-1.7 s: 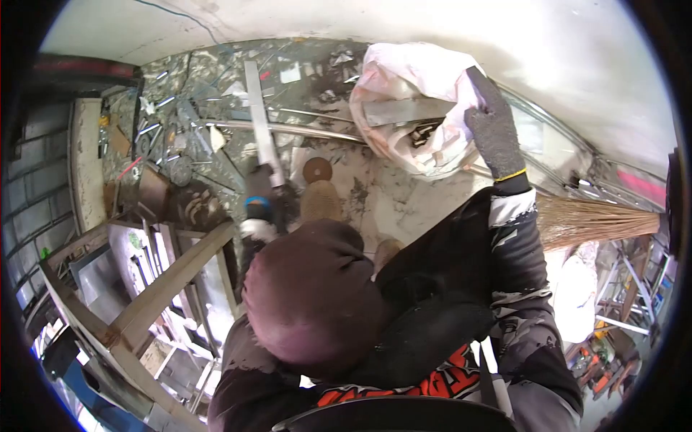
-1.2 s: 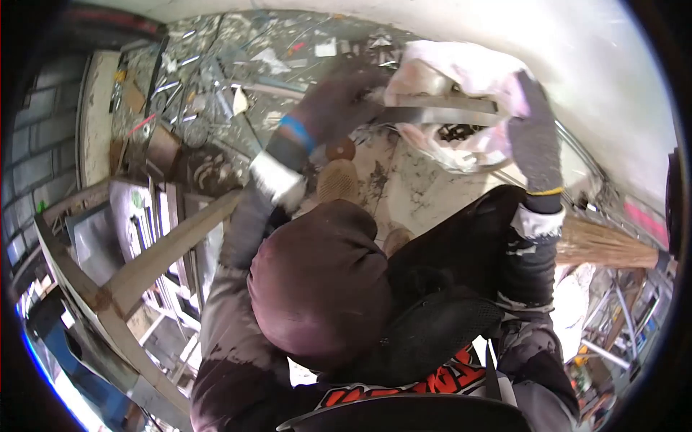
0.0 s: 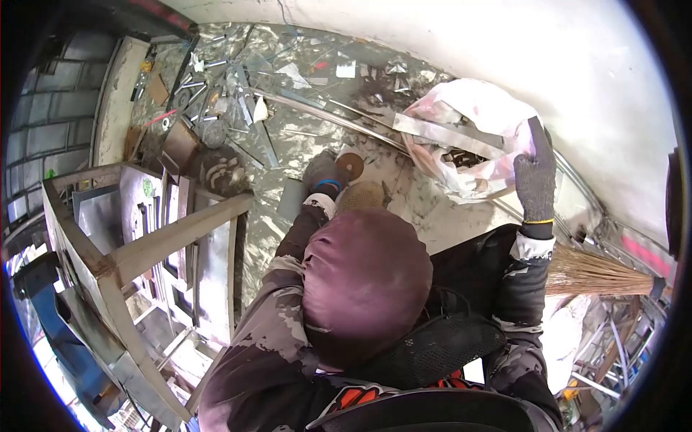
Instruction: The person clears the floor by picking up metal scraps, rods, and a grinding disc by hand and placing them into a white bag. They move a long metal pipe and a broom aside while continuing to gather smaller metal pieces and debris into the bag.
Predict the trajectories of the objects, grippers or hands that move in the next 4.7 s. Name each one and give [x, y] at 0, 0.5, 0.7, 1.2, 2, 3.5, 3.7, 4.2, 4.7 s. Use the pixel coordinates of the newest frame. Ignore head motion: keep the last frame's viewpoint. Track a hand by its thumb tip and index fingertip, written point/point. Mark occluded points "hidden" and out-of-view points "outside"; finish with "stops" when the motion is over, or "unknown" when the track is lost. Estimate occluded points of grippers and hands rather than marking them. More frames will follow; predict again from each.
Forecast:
white plastic sack: [469, 138] [472, 140] [473, 139] [472, 137] [472, 139] [446, 129] [450, 132] [449, 131] [452, 125]
brown grinding disc: [349, 166] [354, 172] [353, 171] [344, 181] [334, 179] hidden hidden [267, 181] [267, 181]
narrow dark grey metal strip: [266, 144] [266, 144] [266, 144] [266, 144] [266, 144] [257, 116] [257, 118] [411, 156] [441, 148]
left hand: [349, 168]/[332, 159] [359, 179]/[353, 168] [353, 178]/[351, 172] [347, 184]/[342, 180] [340, 292]/[340, 285] [260, 130]/[248, 130] [261, 129]/[250, 132] [364, 141]/[373, 129] [299, 131]/[298, 123]
right hand: [526, 158]/[531, 119] [527, 164]/[531, 124] [529, 164]/[535, 122] [526, 157]/[532, 117] [524, 159]/[528, 119] [500, 140]/[498, 96] [506, 145]/[505, 102] [504, 145]/[504, 97] [508, 158]/[506, 111]

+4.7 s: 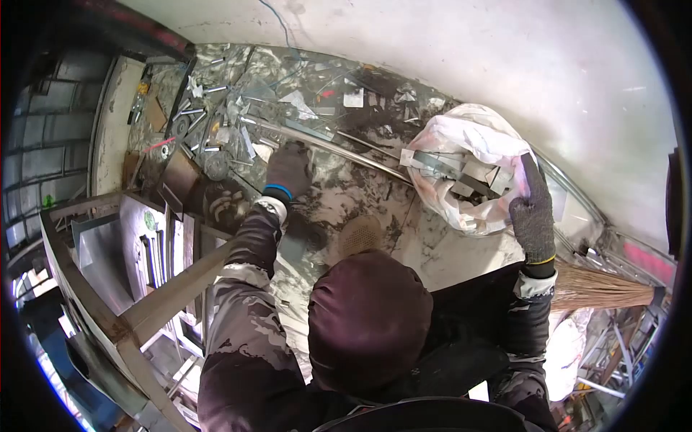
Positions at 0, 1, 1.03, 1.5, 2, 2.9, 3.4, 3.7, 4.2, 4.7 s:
white plastic sack: [469, 168] [489, 167] [488, 167] [477, 166] [482, 170] [538, 186] [542, 180] [501, 179] [449, 137] [381, 93]
long shiny metal pipe: [333, 149] [354, 183] stops
short grey metal plate: [306, 129] [310, 137] [310, 137] [273, 135] [279, 133] [414, 148] [519, 172] hidden hidden hidden
left hand: [307, 167]/[305, 158] [301, 139]/[305, 127] [300, 137]/[305, 126] [292, 140]/[299, 129] [285, 134]/[278, 130] [416, 161]/[411, 153] [506, 181]/[500, 174] [417, 174]/[412, 160] [203, 145]/[204, 143] [203, 118]/[199, 108]
right hand: [523, 203]/[524, 155] [531, 206]/[538, 162] [530, 206]/[537, 162] [528, 200]/[529, 154] [521, 198]/[530, 155] [582, 229]/[590, 202] [589, 221]/[597, 195] [552, 189]/[558, 159] [509, 125]/[509, 87] [431, 103]/[433, 60]

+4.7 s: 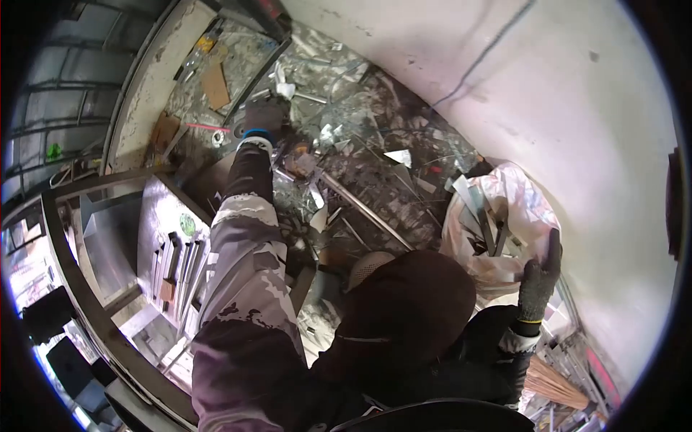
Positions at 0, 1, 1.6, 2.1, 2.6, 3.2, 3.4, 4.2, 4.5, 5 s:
white plastic sack: [501, 229] [498, 226] [506, 238] [515, 255] [497, 238] [494, 228] [493, 227] [498, 227] [497, 228] [502, 232]
bunch of short metal tubes: [265, 113] [255, 94] [244, 145] [483, 213] hidden hidden hidden hidden hidden hidden
handful of shiny tube offcuts: [309, 97] [309, 97] [309, 97] [309, 97] [309, 97] [309, 97] [309, 97] [316, 107] [296, 79] [312, 67]
left hand: [285, 125]/[282, 110] [268, 102]/[263, 91] [240, 131]/[244, 121] [486, 228]/[480, 217] [312, 84]/[309, 76] [280, 67]/[271, 67] [281, 73]/[275, 72] [312, 114]/[318, 102] [297, 86]/[293, 78] [316, 74]/[310, 68]
right hand: [533, 268]/[552, 231] [532, 266]/[552, 231] [538, 273]/[557, 242] [529, 280]/[555, 250] [518, 294]/[537, 249] [519, 277]/[539, 239] [520, 276]/[539, 236] [520, 276]/[538, 238] [518, 277]/[538, 240] [522, 277]/[546, 248]

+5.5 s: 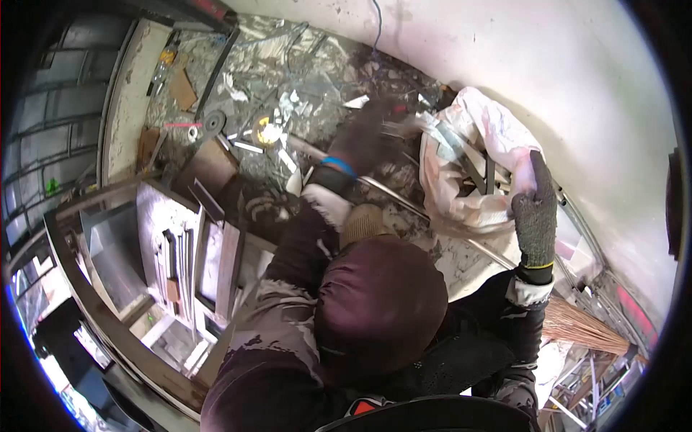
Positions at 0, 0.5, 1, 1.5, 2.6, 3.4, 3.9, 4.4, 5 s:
white plastic sack: [479, 162] [503, 197] [500, 198] [492, 192] [493, 195] [496, 190] [492, 179] [492, 184] [496, 188]
bunch of triangular sheet metal scraps: hidden [360, 115] [360, 115] [360, 115] [360, 115] [360, 115] [360, 115] [350, 114] [371, 131]
left hand: [398, 140]/[398, 107] [324, 137]/[321, 118] [285, 116]/[275, 115] [289, 109]/[279, 104] [333, 139]/[328, 124] [340, 159]/[335, 146] [317, 106]/[324, 85] [322, 116]/[315, 112] [243, 113]/[235, 99]
right hand: [522, 199]/[533, 153] [553, 246]/[566, 202] [543, 251]/[557, 202] [536, 246]/[547, 197] [529, 242]/[543, 200] [529, 237]/[543, 197] [535, 236]/[546, 188] [536, 238]/[545, 190] [535, 239]/[545, 196]

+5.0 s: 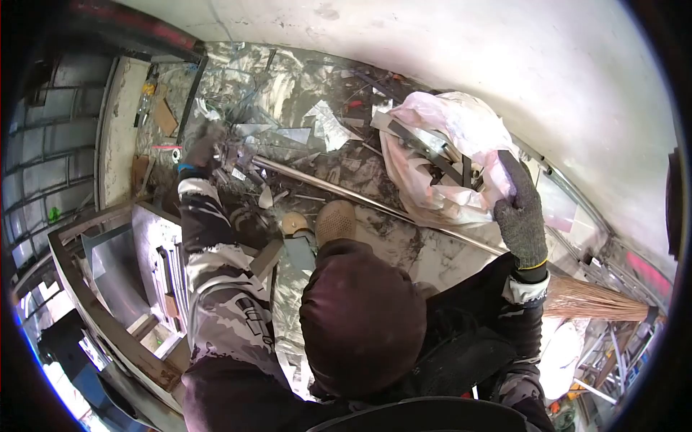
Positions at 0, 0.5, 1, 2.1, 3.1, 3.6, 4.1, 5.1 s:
white plastic sack: [447, 158] [449, 157] [447, 158] [455, 156] [454, 166] [453, 167] [449, 168] [524, 206]
bunch of triangular sheet metal scraps: [319, 127] [319, 127] [331, 130] [339, 138] [351, 149] [348, 156] hidden hidden
left hand: [213, 131]/[207, 120] [261, 106]/[254, 106] [317, 117]/[319, 97] [327, 145]/[314, 114] [345, 157]/[322, 130] [338, 157]/[331, 148] [295, 157]/[291, 147] [366, 166]/[372, 161]
right hand: [504, 204]/[503, 155] [505, 204]/[505, 154] [501, 201]/[502, 153] [502, 206]/[502, 156] [497, 211]/[497, 164] [498, 213]/[493, 166] [495, 200]/[502, 154] [585, 244]/[596, 203]

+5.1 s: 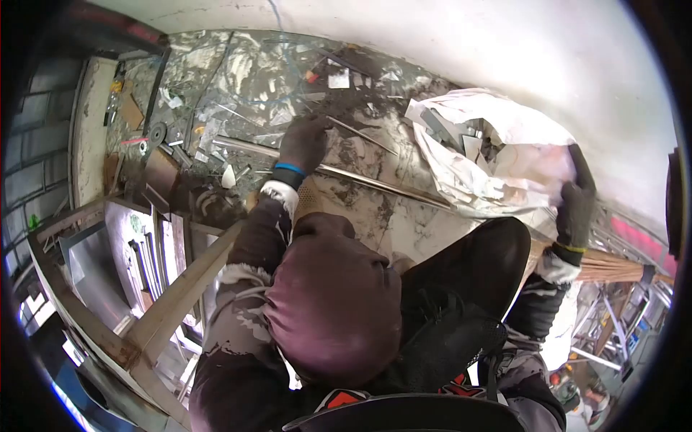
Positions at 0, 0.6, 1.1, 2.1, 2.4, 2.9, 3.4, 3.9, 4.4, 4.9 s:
white plastic sack: [492, 154] [474, 155] [473, 158] [479, 147] [485, 148] [487, 152] [486, 154] [489, 149] stops
thin metal rod: [361, 135] [340, 136] [305, 82] hidden hidden [462, 157] stops
small shiny metal scraps: hidden hidden hidden hidden [312, 84] [272, 116] [280, 120] [349, 81] hidden hidden
left hand: [321, 129]/[326, 123] [370, 144]/[370, 141] [302, 96]/[299, 94] [306, 112]/[306, 98] [314, 104]/[315, 94] [278, 118]/[272, 110] [274, 130]/[279, 112] [350, 91]/[344, 86] [335, 79]/[321, 74] [336, 71]/[327, 62]
right hand: [565, 188]/[571, 145] [527, 186]/[536, 143] [521, 178]/[532, 138] [517, 184]/[525, 139] [517, 182]/[526, 140] [524, 180]/[531, 140] [520, 181]/[529, 139] [521, 184]/[530, 143] [521, 199]/[530, 151] [522, 200]/[529, 151]

